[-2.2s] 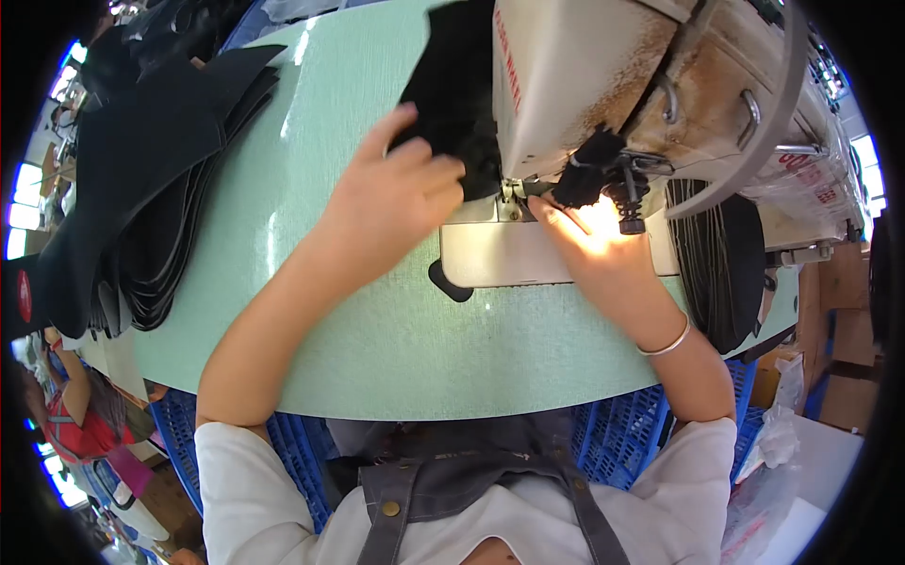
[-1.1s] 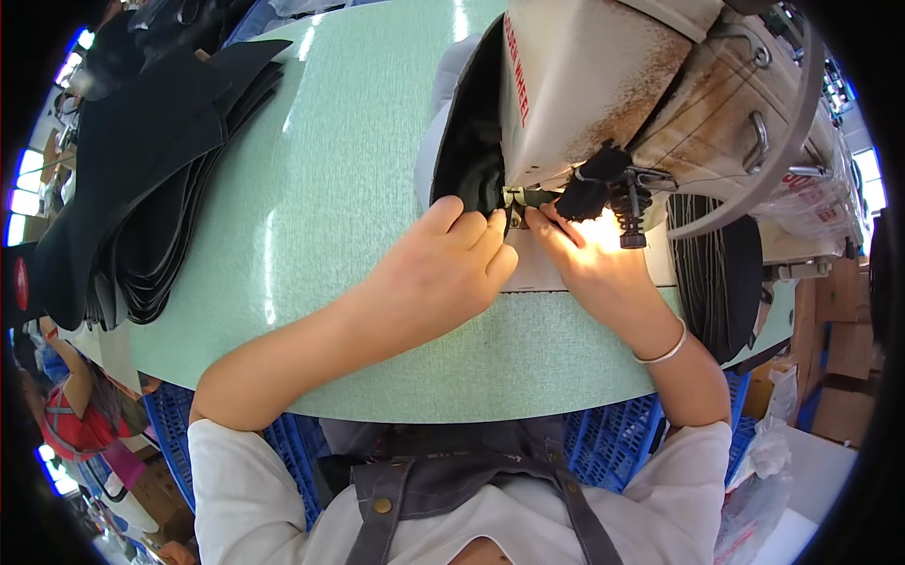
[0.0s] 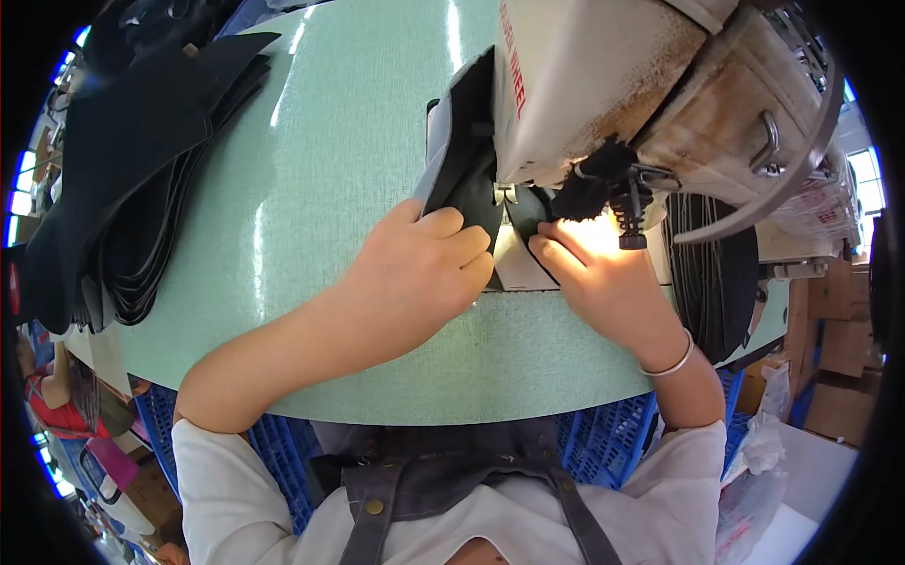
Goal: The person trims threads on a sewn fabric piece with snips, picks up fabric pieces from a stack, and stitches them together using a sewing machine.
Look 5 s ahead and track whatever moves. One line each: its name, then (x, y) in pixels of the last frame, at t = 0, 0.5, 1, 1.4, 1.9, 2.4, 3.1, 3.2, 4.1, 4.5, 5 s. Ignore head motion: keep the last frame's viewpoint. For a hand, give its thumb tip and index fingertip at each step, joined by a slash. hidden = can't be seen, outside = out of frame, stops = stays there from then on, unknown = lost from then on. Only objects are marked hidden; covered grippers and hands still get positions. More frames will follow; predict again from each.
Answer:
sewn black and grey fabric bootie: (467, 153) (466, 154) (463, 125) (463, 98) (474, 84) (469, 118) (471, 114) (470, 112) (469, 114) (470, 109) (461, 109)
left hand: (448, 282)/(475, 264) (455, 276)/(481, 247) (459, 247)/(481, 220) (467, 230)/(481, 196) (473, 206)/(479, 179) unknown
right hand: (568, 263)/(536, 238) (537, 265)/(530, 238) (548, 260)/(525, 218) (551, 255)/(524, 210) (555, 231)/(524, 195) (547, 217)/(519, 177) (547, 216)/(520, 174) (546, 218)/(522, 177) (547, 223)/(522, 183) (555, 248)/(530, 209) (579, 346)/(563, 313)

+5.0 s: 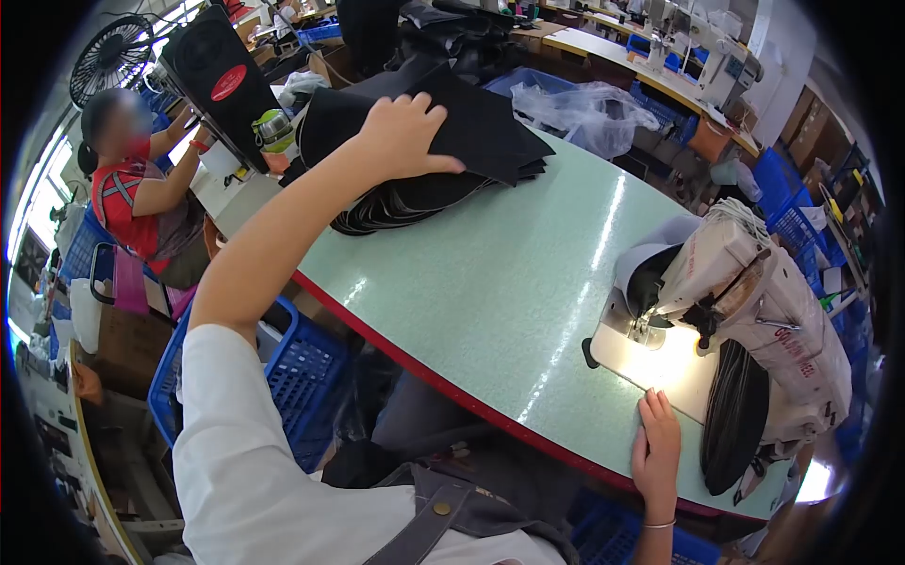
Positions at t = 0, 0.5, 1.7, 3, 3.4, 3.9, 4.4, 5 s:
large black fabric panel with grey backing: (431, 124) (387, 56) (504, 401) (522, 409) (522, 403) (524, 403) (523, 401) (526, 395)
left hand: (453, 155)/(436, 116) (368, 54)/(366, 61) (563, 403)/(578, 368) (600, 394)/(631, 339) (598, 403)/(632, 348) (600, 397)/(633, 343) (605, 388)/(630, 337) (583, 403)/(629, 346)
right hand: (642, 431)/(643, 405) (646, 433)/(645, 408) (720, 435)/(714, 415) (655, 364)/(657, 338) (652, 389)/(647, 354) (653, 376)/(649, 347) (652, 366)/(649, 336) (655, 360)/(656, 349)

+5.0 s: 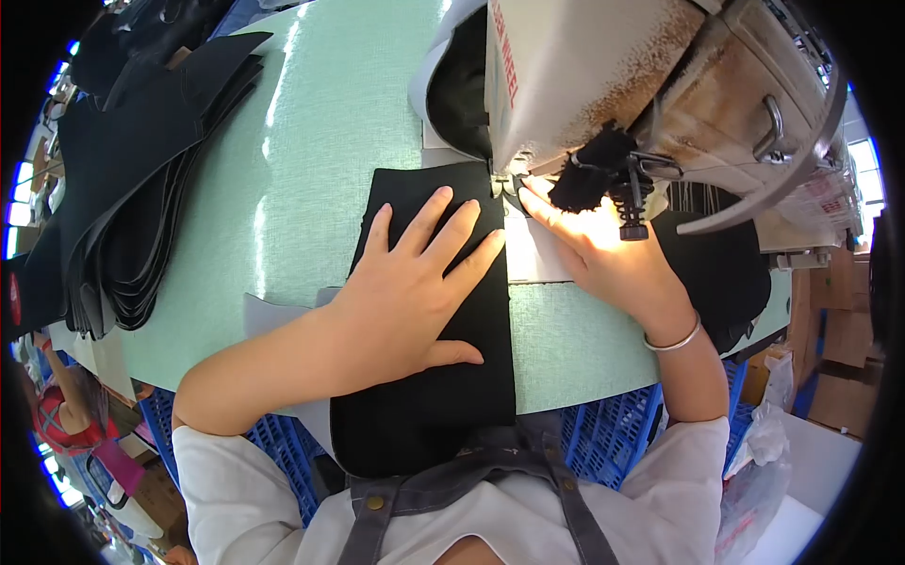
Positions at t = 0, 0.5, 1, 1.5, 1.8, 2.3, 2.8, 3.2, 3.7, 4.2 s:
large black fabric panel with grey backing: (421, 325) (417, 315) (416, 293) (410, 267) (398, 254) (391, 235) (383, 223) (384, 201) (383, 169) (387, 141)
black oval fabric sole piece: (676, 268) (614, 310) (571, 318) (566, 305) (561, 294) (554, 290) (553, 276) (541, 249) (536, 225) (532, 215)
left hand: (469, 352)/(495, 237) (461, 338)/(496, 243) (445, 352)/(490, 245) (443, 321)/(498, 250) (431, 320)/(497, 257) (425, 411)/(448, 386) (420, 413)/(432, 404) (433, 373)/(433, 368) (440, 332)/(440, 328) (447, 286)/(461, 283)
right hand: (554, 228)/(548, 211) (571, 252)/(538, 219) (540, 263)/(523, 217) (541, 260)/(527, 217) (533, 262)/(526, 215) (531, 281)/(530, 228) (540, 270)/(531, 218) (552, 247)/(530, 207) (560, 234)/(528, 195) (546, 235)/(529, 203)

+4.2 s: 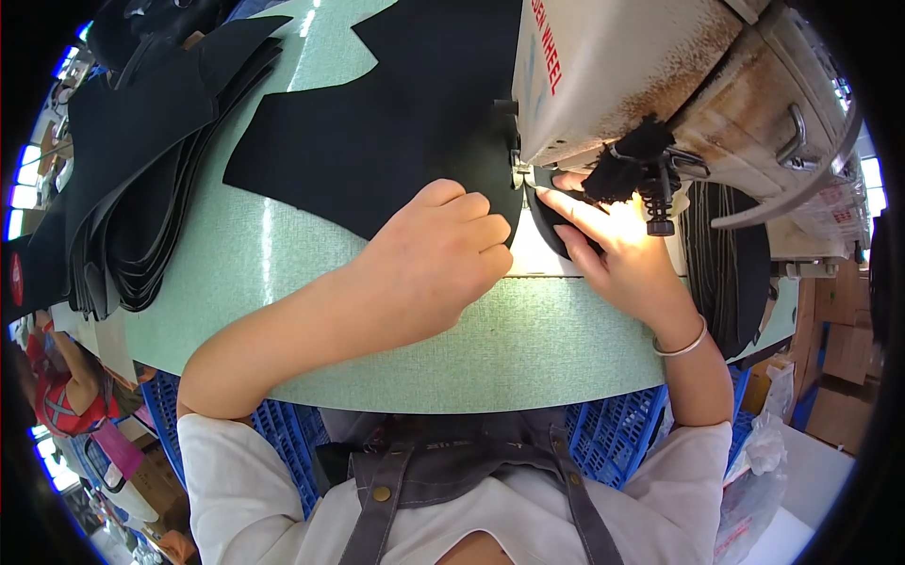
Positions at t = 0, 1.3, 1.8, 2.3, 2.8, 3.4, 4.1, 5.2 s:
large black fabric panel with grey backing: (410, 127) (418, 119) (416, 97) (407, 149) (396, 157) (402, 149) (408, 165) (427, 186)
black oval fabric sole piece: (552, 209) (544, 186) (541, 182) (543, 187) (538, 184) (535, 191) (537, 187) (546, 184)
left hand: (465, 276)/(479, 273) (499, 227)/(507, 218) (475, 204)/(491, 188) (464, 249)/(499, 224) (482, 240)/(508, 215) (472, 253)/(482, 240) (492, 260)/(520, 226) (342, 280)/(372, 255)
right hand: (564, 229)/(549, 196) (579, 225)/(541, 188) (593, 228)/(554, 192) (573, 224)/(579, 202) (557, 236)/(541, 214) (591, 223)/(550, 196) (559, 238)/(547, 215) (610, 165)/(613, 170)

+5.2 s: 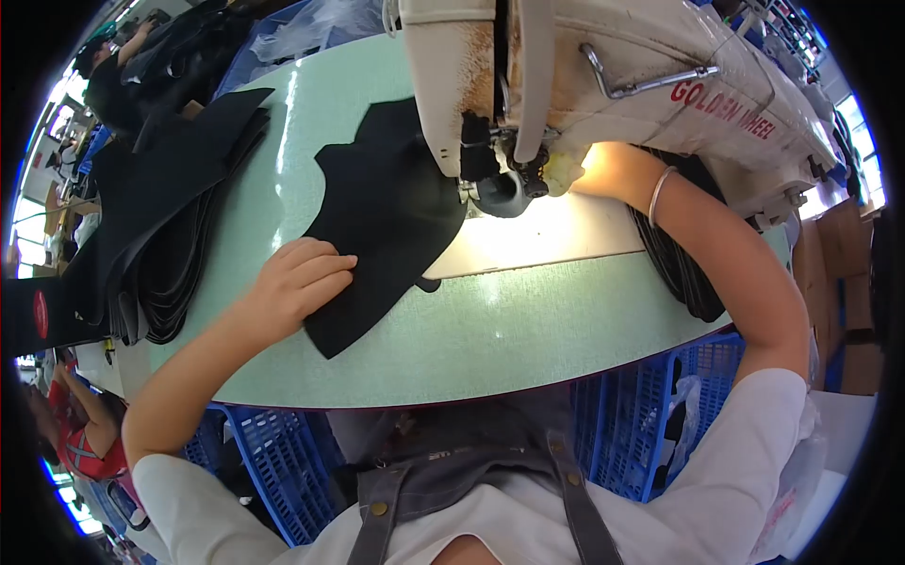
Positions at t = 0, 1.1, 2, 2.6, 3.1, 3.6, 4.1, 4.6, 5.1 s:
large black fabric panel with grey backing: (389, 212) (396, 177) (407, 180) (400, 167) (401, 158) (400, 158) (406, 167) (403, 163) (403, 159)
black oval fabric sole piece: (502, 198) (501, 221) (500, 221) (489, 201) (491, 208) (495, 201) (495, 197) (495, 190) (494, 201)
left hand: (332, 294)/(353, 271) (416, 264)/(431, 231) (445, 262)/(453, 238) (439, 267)/(453, 234) (433, 255)/(455, 222) (441, 252)/(453, 227) (440, 275)/(458, 229) (437, 269)/(459, 227) (438, 265)/(460, 222)
right hand: (554, 168)/(560, 172) (531, 225)/(493, 207) (516, 239)/(497, 221) (504, 241)/(492, 220) (499, 242)/(482, 213) (507, 239)/(482, 208) (523, 238)/(490, 216) (506, 234)/(492, 205) (508, 249)/(494, 218)

